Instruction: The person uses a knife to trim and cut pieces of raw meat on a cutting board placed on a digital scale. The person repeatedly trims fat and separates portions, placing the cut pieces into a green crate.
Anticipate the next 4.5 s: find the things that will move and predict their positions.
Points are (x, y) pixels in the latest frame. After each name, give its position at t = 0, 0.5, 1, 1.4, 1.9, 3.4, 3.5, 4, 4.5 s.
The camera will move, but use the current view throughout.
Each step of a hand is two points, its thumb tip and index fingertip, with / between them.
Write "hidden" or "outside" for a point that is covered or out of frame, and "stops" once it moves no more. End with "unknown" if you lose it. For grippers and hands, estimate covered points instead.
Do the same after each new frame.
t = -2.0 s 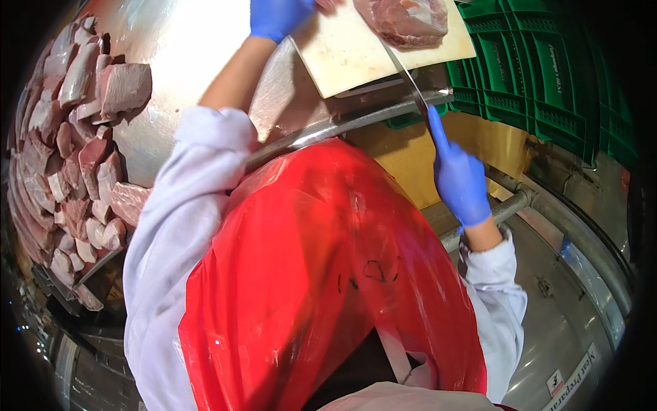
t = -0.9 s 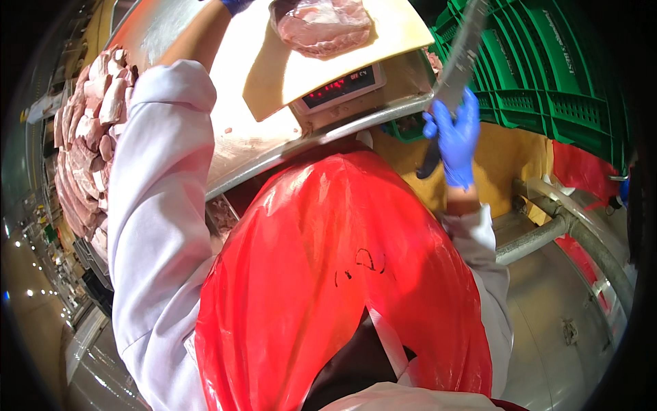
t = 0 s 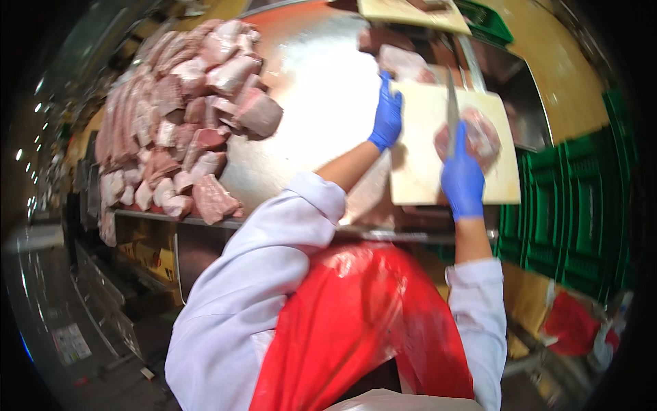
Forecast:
large black-handled knife: (453, 118) (451, 199) (483, 163) (444, 118) (477, 205) (512, 273) (516, 285) (520, 240) (463, 136)
large round chunk of raw meat: (470, 139) (470, 139) (466, 141) (476, 137) (469, 144) (503, 157) (503, 157) (503, 167) (470, 162)
small meat trimming: hidden hidden hidden (438, 136) (432, 132) (529, 189) hidden hidden hidden
left hand: (402, 94)/(387, 73) (397, 78)/(386, 60) (435, 132)/(430, 131) (436, 134)/(432, 132) (433, 134)/(427, 127) (533, 169)/(533, 154) (491, 125)/(521, 131) (465, 174)/(462, 125) (416, 129)/(375, 89)
right hand: (456, 154)/(462, 126) (453, 241)/(464, 201) (477, 185)/(495, 152) (453, 150)/(457, 121) (490, 248)/(490, 202) (493, 290)/(518, 281) (493, 296)/(512, 289) (505, 253)/(520, 240) (462, 148)/(474, 113)

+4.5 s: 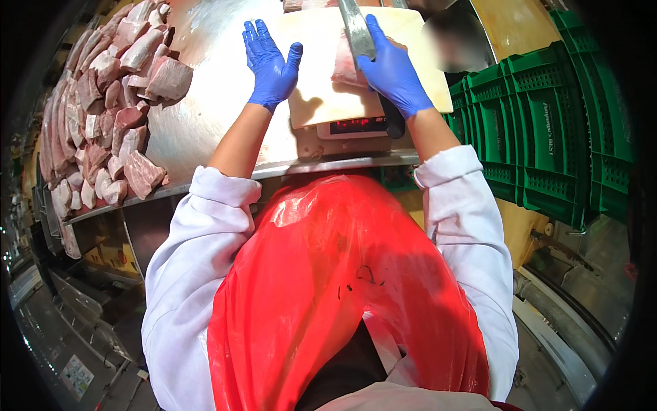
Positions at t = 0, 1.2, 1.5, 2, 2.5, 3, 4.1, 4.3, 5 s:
large black-handled knife: (362, 46) (411, 99) (346, 47) (386, 132) (328, 52) (413, 133) (373, 73) (370, 101) (375, 79)
large round chunk of raw meat: (354, 60) (354, 60) (365, 57) (363, 60) (369, 64) stops
thin strip of meat trimming: hidden hidden hidden (329, 82) (336, 80) (314, 76) (307, 33) hidden hidden
left hand: (306, 49)/(258, 23) (336, 64)/(334, 68) (333, 66)/(331, 67) (313, 72)/(309, 70) (331, 87)/(328, 88) (306, 77)/(303, 74) (309, 31)/(312, 31) (299, 30)/(298, 31) (338, 75)/(335, 73)
right hand: (363, 58)/(373, 22) (408, 134)/(428, 96) (360, 83)/(361, 42) (420, 181)/(406, 141) (356, 102)/(343, 63) (457, 183)/(430, 146) (378, 99)/(388, 61) (377, 140)/(382, 105) (372, 118)/(391, 82)

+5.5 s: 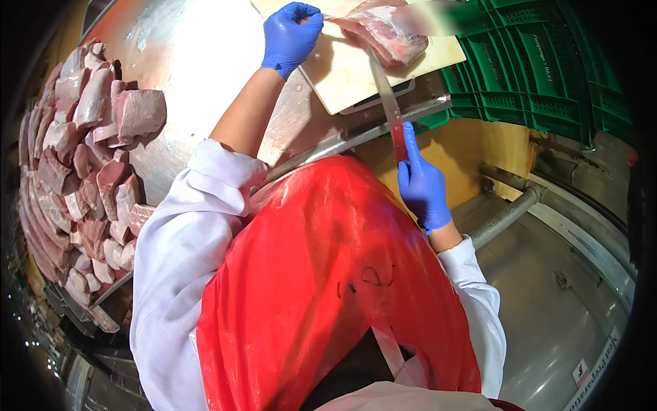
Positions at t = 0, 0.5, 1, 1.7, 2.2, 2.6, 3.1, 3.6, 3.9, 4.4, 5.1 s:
large black-handled knife: (393, 115) (365, 40) (370, 17) (375, 80) (415, 118) (467, 151) (484, 124) (414, 21) (392, 15) (401, 86) (360, 38)
large round chunk of raw meat: (387, 31) (387, 27) (363, 21) (392, 34) (392, 34) (392, 34) (392, 34) (399, 27) (411, 42) (411, 42) (400, 38)
flat meat trimming: hidden hidden (345, 22) (343, 23) (292, 4) outside hidden hidden hidden hidden hidden
left hand: (320, 17)/(319, 18) (314, 9)/(315, 11) (335, 21)/(335, 17) (325, 17)/(319, 18) outside outside (461, 84)/(446, 64) outside (212, 35)/(246, 2) (250, 46)/(247, 32) (356, 54)/(350, 57)
right hand: (405, 161)/(411, 120) (374, 86)/(381, 42) (358, 23)/outside (393, 134)/(391, 88) (442, 162)/(435, 130) (451, 171)/(475, 155) (472, 136)/(484, 123) (407, 20)/(410, 12) (396, 32)/outside (430, 122)/(416, 88) (398, 80)/(380, 42)

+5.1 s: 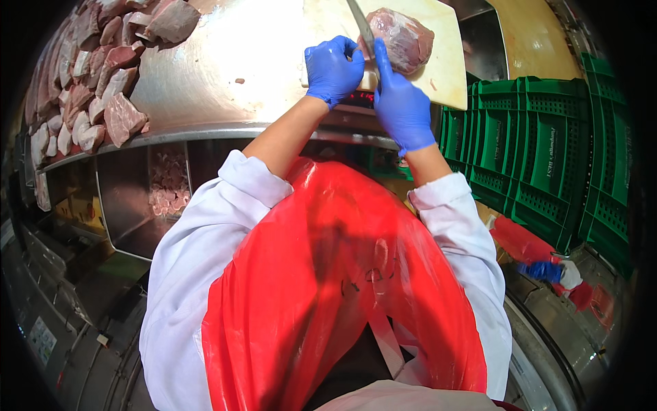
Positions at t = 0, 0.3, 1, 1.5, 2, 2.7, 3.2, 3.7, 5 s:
large black-handled knife: (368, 36) (409, 111) (378, 61) (424, 120) (505, 171) (380, 36) (391, 137) (371, 74) (387, 41)
thin strip of meat trimming: hidden (362, 56) (361, 59) (339, 55) hidden hidden hidden hidden hidden
left hand: (360, 53)/(354, 54) (349, 54)/(344, 54) (348, 57)/(343, 57) (334, 49)/(334, 36) (449, 80)/(444, 69) outside (352, 3)/outside outside (368, 27)/(367, 27)
right hand: (386, 89)/(383, 45) (437, 172)/(423, 127) (409, 125)/(392, 78) (462, 184)/(442, 141) (490, 194)/(518, 173) (379, 71)/(396, 32) (391, 192)/(403, 154) (369, 135)/(378, 88) (377, 59)/(411, 27)

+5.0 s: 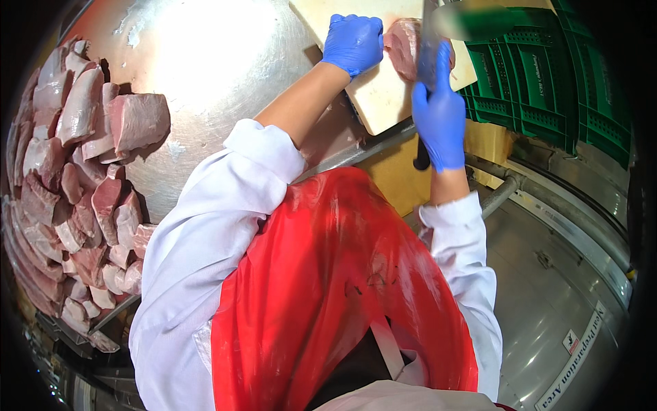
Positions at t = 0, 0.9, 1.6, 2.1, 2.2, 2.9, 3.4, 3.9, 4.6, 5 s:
large black-handled knife: (427, 67) (413, 52) (448, 106) (417, 112) (423, 137) (422, 142) (450, 119) (399, 28) (445, 179) (487, 161)
large round chunk of raw meat: (413, 49) (424, 55) (418, 53) (422, 54) (422, 55) (422, 55) (418, 53) (425, 55) stops
small pink meat sliver: hidden (369, 28) (368, 29) (368, 29) (368, 29) (368, 29) (368, 29) (368, 29) (401, 34) (419, 39)
small pink meat scrap: hidden hidden hidden hidden hidden hidden (381, 51) (379, 50) (389, 50) (396, 50)
left hand: (378, 39)/(375, 38) (356, 15)/(350, 1) (391, 57)/(385, 59) (375, 49)/(371, 52) (363, 38)/(358, 41) (363, 42)/(362, 34) (372, 56)/(365, 48) (367, 46)/(365, 30) (365, 85)/(378, 75) (408, 45)/(408, 33)
right hand: (425, 88)/(445, 49) (416, 91)/(425, 54) (442, 131)/(461, 98) (426, 163)/(430, 124) (431, 182)/(438, 145) (431, 174)/(434, 133) (445, 145)/(467, 107) (394, 54)/(414, 28) (440, 205)/(459, 173) (481, 179)/(499, 157)

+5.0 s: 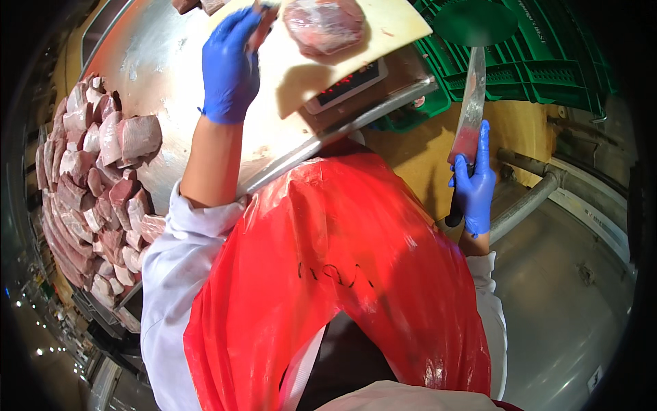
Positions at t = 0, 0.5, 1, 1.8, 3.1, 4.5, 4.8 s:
large black-handled knife: (467, 132) (480, 83) outside (369, 73) (367, 54) (386, 114) (460, 139)
large round chunk of raw meat: (324, 24) (324, 24) (334, 24) (347, 32) (344, 32) (355, 29) (355, 29)
fatty meat trimming: hidden hidden hidden hidden (315, 48) (300, 53) (307, 5)
left hand: (266, 22)/(270, 12) outside (295, 34)/(299, 29) (235, 68)/(246, 55) (321, 59)/(311, 62) (282, 33)/(280, 37) outside
right hand: (461, 158)/(484, 124) (472, 100)/(480, 80) outside (406, 105)/(387, 77) (393, 92)/(380, 49) (417, 165)/(398, 117) (457, 173)/(473, 136)

